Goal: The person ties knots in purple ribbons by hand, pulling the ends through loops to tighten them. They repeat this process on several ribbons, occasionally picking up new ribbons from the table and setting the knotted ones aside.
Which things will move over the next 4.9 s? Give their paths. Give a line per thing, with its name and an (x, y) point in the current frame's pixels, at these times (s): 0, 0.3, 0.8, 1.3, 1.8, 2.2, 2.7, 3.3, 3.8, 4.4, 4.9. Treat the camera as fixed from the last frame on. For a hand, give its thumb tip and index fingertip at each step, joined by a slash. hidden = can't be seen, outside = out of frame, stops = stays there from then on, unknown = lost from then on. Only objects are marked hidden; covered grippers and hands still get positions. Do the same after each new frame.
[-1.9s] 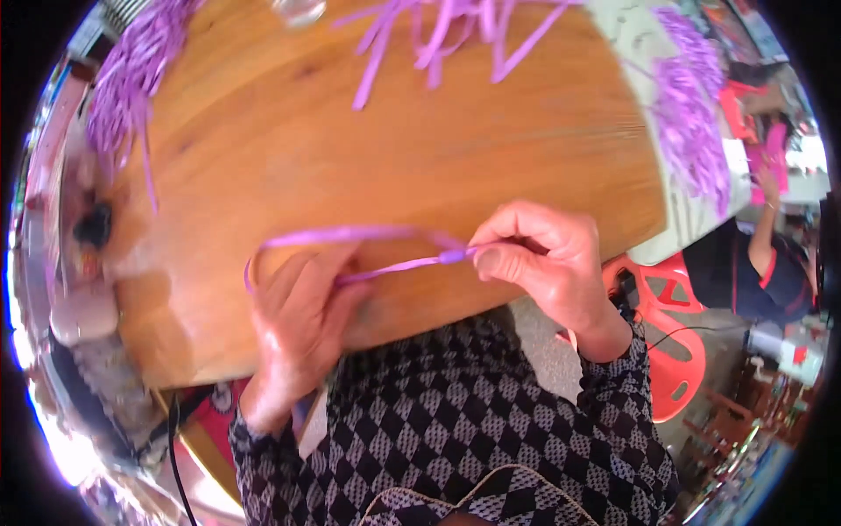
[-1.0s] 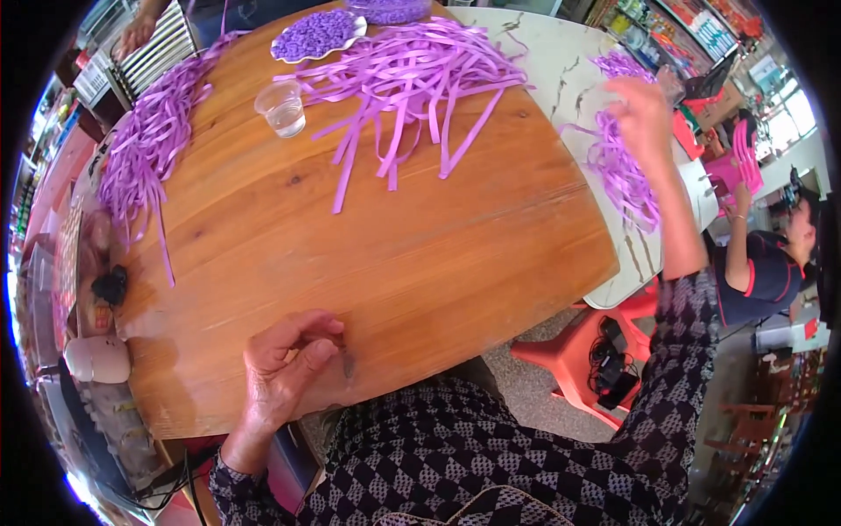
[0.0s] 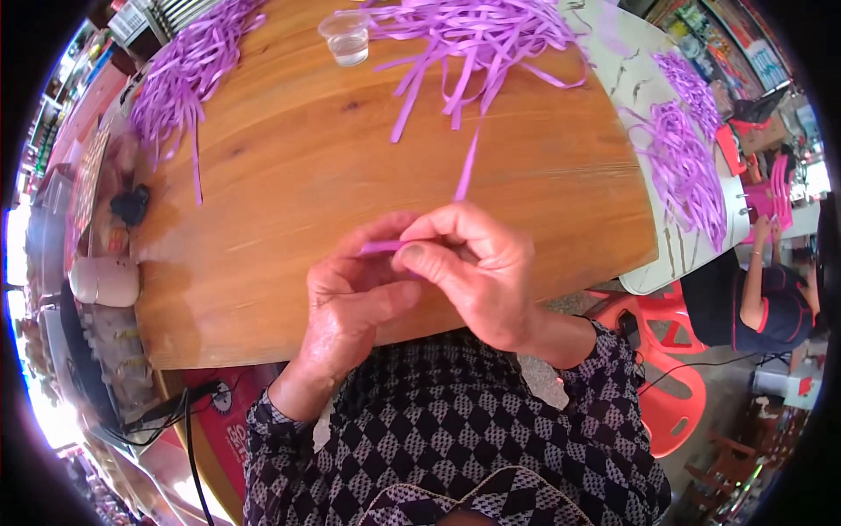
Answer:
purple ribbon with clasp: (468, 168) (456, 179) (402, 197) (411, 236) (407, 272) (386, 250) (420, 268) (420, 259) (351, 265) (344, 244) (372, 239)
left hand: (418, 290)/(406, 218) (422, 293)/(425, 251) (302, 267)/(331, 260) (426, 314)/(428, 291) (408, 280)/(410, 235) (405, 289)/(409, 267) (396, 257)/(405, 274) (392, 260)/(402, 262) (276, 241)/(281, 215) (421, 297)/(419, 269) (423, 286)/(430, 275)
right hand: (409, 249)/(406, 237) (431, 247)/(430, 225) (472, 222)/(477, 211) (434, 271)/(434, 254) (423, 261)/(423, 253) (429, 261)/(418, 265) (425, 287)/(423, 270) (422, 282)/(424, 270) (452, 289)/(454, 289) (457, 275)/(451, 270) (465, 268)/(465, 256)

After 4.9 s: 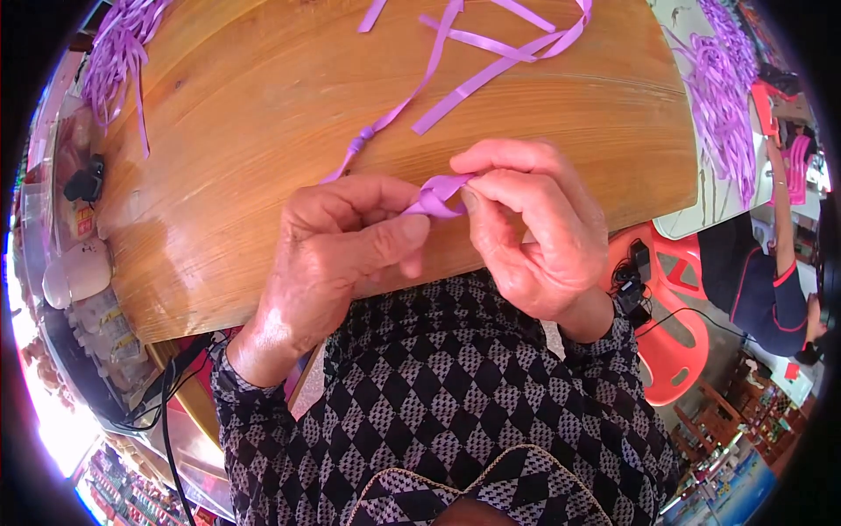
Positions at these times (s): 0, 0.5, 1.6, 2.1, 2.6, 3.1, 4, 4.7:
purple ribbon with clasp: (350, 155) (354, 157) (348, 170) (346, 172) (344, 176) (343, 176) (347, 170) (342, 168)
left hand: (422, 220)/(431, 203) (409, 232)/(419, 211) (420, 226)/(427, 212) (433, 242)/(433, 220) (433, 246)/(435, 230) (424, 237)/(435, 225) (405, 252)/(390, 253) (422, 231)/(423, 241)
right hand: (484, 196)/(485, 180) (459, 209)/(459, 200) (444, 233)/(452, 201) (458, 230)/(459, 216) (465, 230)/(456, 224) (473, 220)/(466, 217) (449, 250)/(467, 233) (451, 249)/(453, 217)

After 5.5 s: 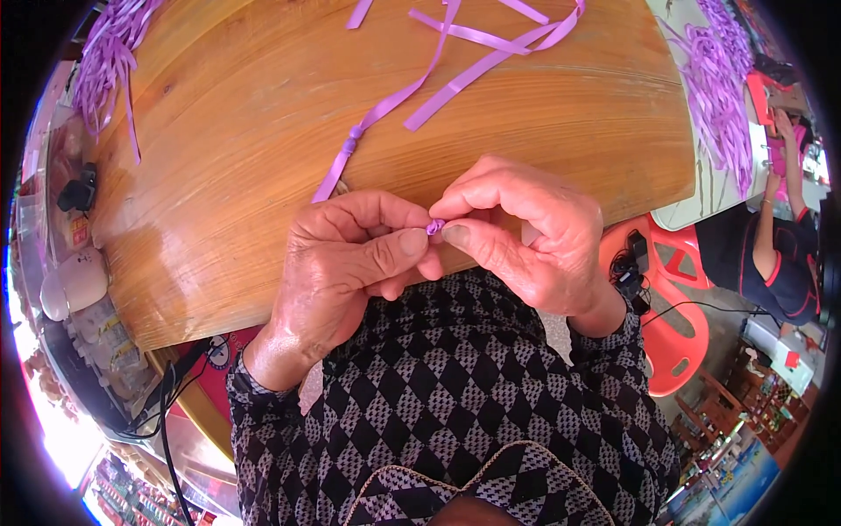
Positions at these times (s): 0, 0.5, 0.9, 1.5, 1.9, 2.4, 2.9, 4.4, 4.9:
purple ribbon with clasp: (336, 168) (336, 169) (341, 167) (340, 168) (338, 172) (329, 183) (323, 160) (361, 234) (330, 237)
left hand: (420, 228)/(431, 225) (429, 229)/(425, 230) (434, 232)/(432, 235) (417, 261)/(409, 257) (423, 295)/(410, 284) (347, 323)/(343, 322) (140, 200)/(87, 159) (388, 248)/(378, 217) (381, 234)/(357, 220)
right hand: (457, 220)/(452, 211) (465, 231)/(466, 224) (440, 250)/(446, 213) (456, 264)/(463, 235) (451, 302)/(461, 289) (441, 301)/(446, 288) (400, 115)/(390, 111) (400, 216)/(396, 192) (388, 233)/(385, 204)

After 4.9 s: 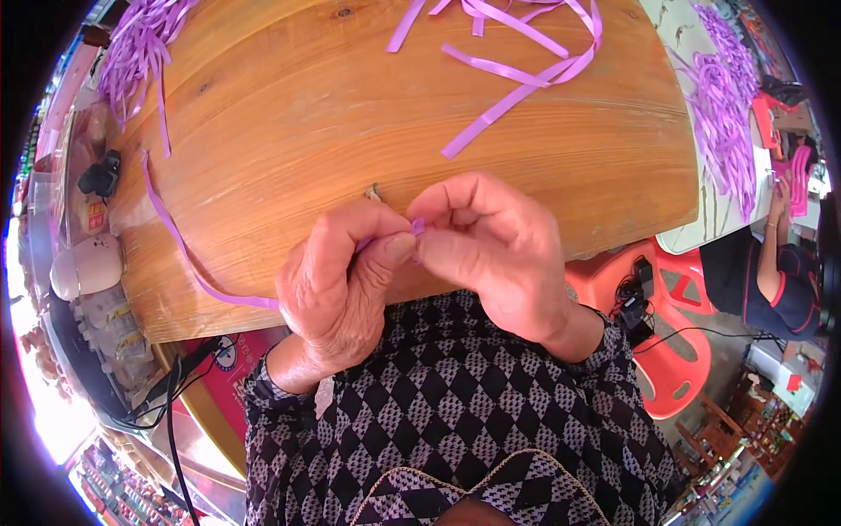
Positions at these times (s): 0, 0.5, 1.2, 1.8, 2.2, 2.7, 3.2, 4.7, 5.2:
purple ribbon with clasp: (368, 243) (418, 236) (388, 241) (377, 245) (303, 231) (276, 253) (262, 307) (278, 279) (273, 285)
left hand: (415, 244)/(393, 229) (404, 207)/(412, 228) (417, 224)/(423, 227) (362, 255)/(348, 210) (439, 285)/(432, 226) (423, 239)/(420, 236) (423, 248)/(417, 229) (423, 264)/(428, 251) (427, 267)/(424, 255)
right hand: (424, 243)/(420, 217) (440, 243)/(447, 223) (445, 240)/(450, 230) (481, 247)/(487, 248) (469, 262)/(474, 253) (463, 239)/(465, 233) (460, 241)/(467, 237) (446, 267)/(464, 248) (445, 279)/(450, 259)

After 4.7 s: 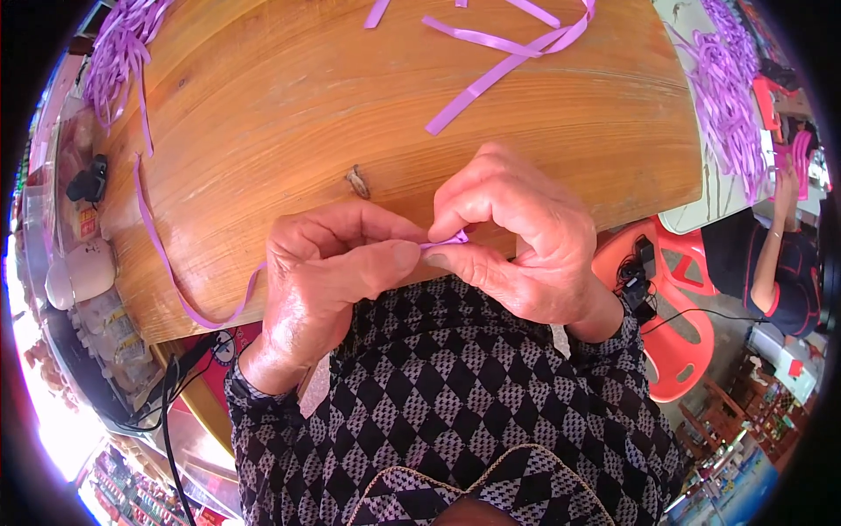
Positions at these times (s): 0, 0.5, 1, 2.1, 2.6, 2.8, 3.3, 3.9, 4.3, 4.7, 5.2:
purple ribbon with clasp: (255, 274) (250, 280) (209, 329) (232, 325) (242, 305) (262, 297) (325, 236) (373, 226) (404, 244) (378, 125) (348, 109)
left hand: (408, 249)/(413, 236) (413, 253)/(409, 240) (339, 256)/(336, 240) (381, 267)/(374, 253) (392, 256)/(389, 246) (416, 294)/(412, 285) (358, 252)/(354, 214) (343, 222)/(352, 200) (395, 245)/(396, 249) (147, 229)/(157, 252) (108, 229)/(119, 241)
right hand: (433, 252)/(450, 231) (432, 266)/(436, 243) (514, 241)/(528, 214) (488, 214)/(469, 209) (472, 240)/(453, 230) (493, 248)/(472, 234) (634, 143)/(626, 122) (388, 254)/(374, 197) (430, 251)/(416, 220) (701, 112)/(699, 102) (716, 113)/(709, 103)

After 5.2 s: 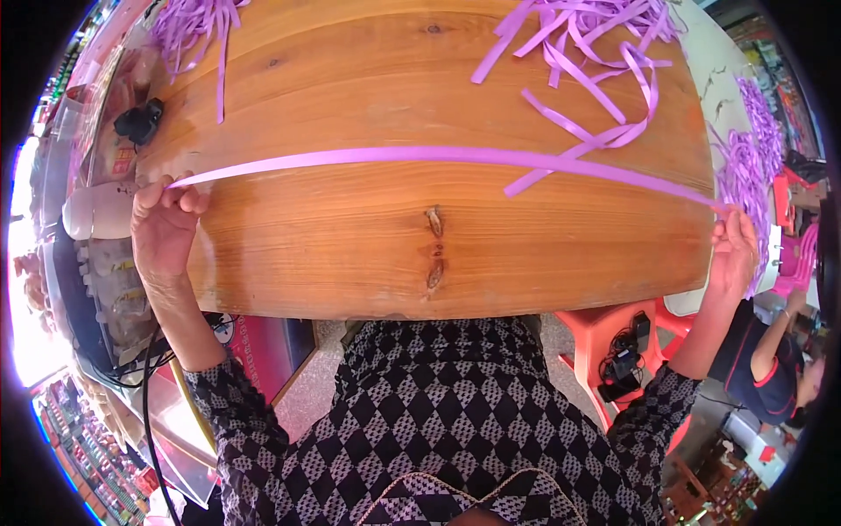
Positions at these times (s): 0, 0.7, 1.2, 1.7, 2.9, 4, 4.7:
purple ribbon with clasp: (447, 154) (496, 189) (501, 190) (508, 188) (493, 161) (509, 163) (501, 164)
left hand: (155, 179)/(163, 196) (450, 247)/(451, 205) (481, 257)/(479, 241) (469, 249)/(472, 240) (470, 271)/(467, 259) (476, 282)/(475, 262) (466, 275)/(473, 249)
right hand: (733, 212)/(728, 202) (512, 248)/(514, 217) (485, 263)/(491, 209) (486, 267)/(490, 244) (513, 257)/(516, 245) (499, 268)/(500, 260) (495, 275)/(502, 258)

